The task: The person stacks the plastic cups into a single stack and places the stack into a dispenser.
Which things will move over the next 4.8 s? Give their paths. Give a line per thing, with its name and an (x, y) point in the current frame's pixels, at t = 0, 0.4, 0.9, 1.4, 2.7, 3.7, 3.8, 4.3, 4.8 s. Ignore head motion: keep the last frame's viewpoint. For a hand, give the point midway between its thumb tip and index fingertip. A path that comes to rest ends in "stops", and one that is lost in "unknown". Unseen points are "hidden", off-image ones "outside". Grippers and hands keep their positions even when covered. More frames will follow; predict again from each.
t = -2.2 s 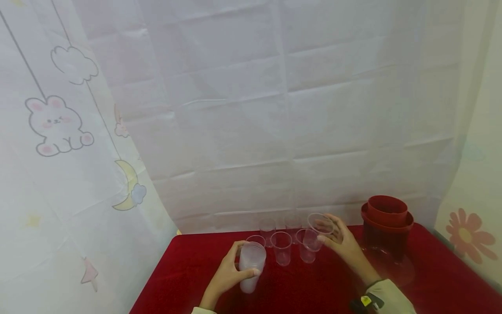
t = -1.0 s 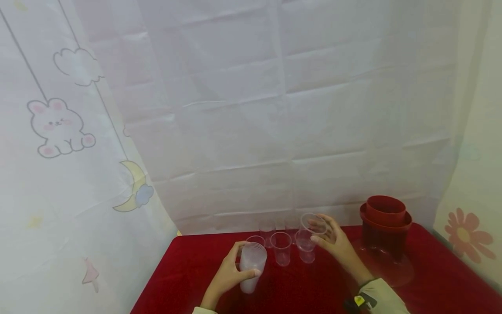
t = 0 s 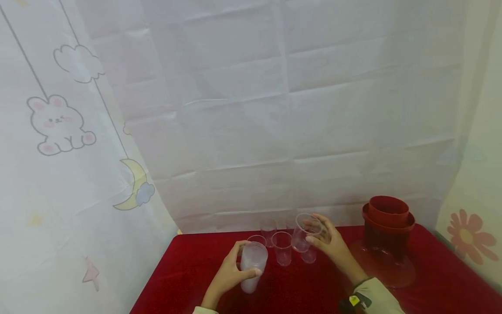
clear plastic cup: (305, 232) (303, 233) (303, 233) (300, 233) (294, 232) (287, 231) (286, 232) (278, 232) (272, 233)
right hand: (316, 227) (315, 227) (314, 228) (312, 227) (306, 226) (298, 226) (297, 226) (290, 226) (283, 228)

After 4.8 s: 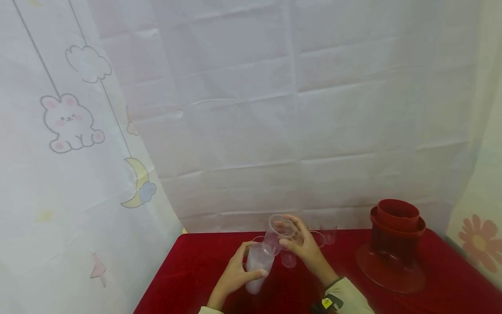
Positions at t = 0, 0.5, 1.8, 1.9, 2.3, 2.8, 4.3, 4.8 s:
clear plastic cup: (277, 235) (270, 239) (268, 246) (268, 246) (266, 250) (263, 255) hidden hidden
right hand: (289, 230) (281, 233) (279, 241) (279, 242) (277, 245) (275, 248) (285, 240) (290, 237)

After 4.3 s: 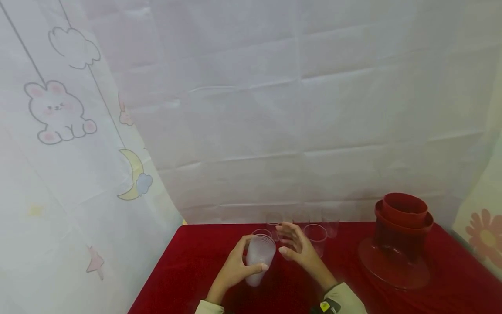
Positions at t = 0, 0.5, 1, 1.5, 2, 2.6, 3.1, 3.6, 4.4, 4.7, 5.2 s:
right hand: (288, 237) (293, 234) (297, 233) (301, 230) (304, 229) (309, 226) (311, 225) (316, 224) (325, 223) (329, 223) (330, 223)

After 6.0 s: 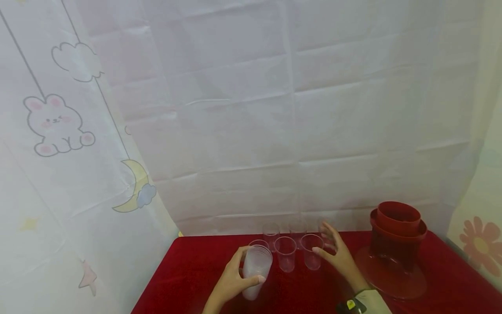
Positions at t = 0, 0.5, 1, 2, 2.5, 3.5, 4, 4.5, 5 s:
right hand: (325, 236) (323, 240) (320, 242) (318, 244) (318, 243) (318, 240) stops

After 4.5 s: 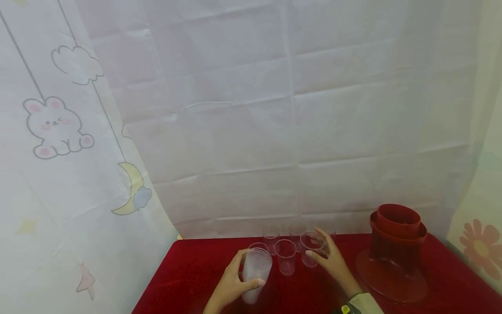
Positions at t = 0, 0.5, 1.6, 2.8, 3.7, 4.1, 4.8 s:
clear plastic cup: (311, 249) (311, 248) (311, 244) (313, 243) (312, 242) stops

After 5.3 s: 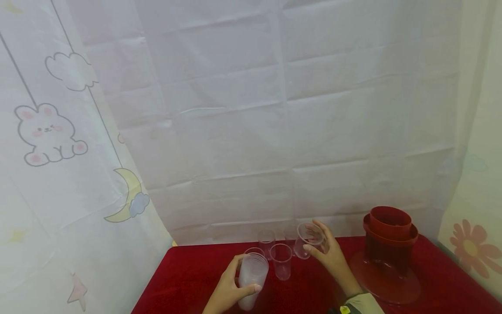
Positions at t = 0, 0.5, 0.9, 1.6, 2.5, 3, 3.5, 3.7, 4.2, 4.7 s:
clear plastic cup: (306, 240) (306, 239) (303, 239) (298, 240) (295, 240) (290, 242) (286, 241) (284, 242) (277, 242) (271, 245)
right hand: (315, 234) (316, 234) (314, 234) (309, 235) (305, 235) (300, 236) (296, 236) (294, 236) (287, 237) (281, 239)

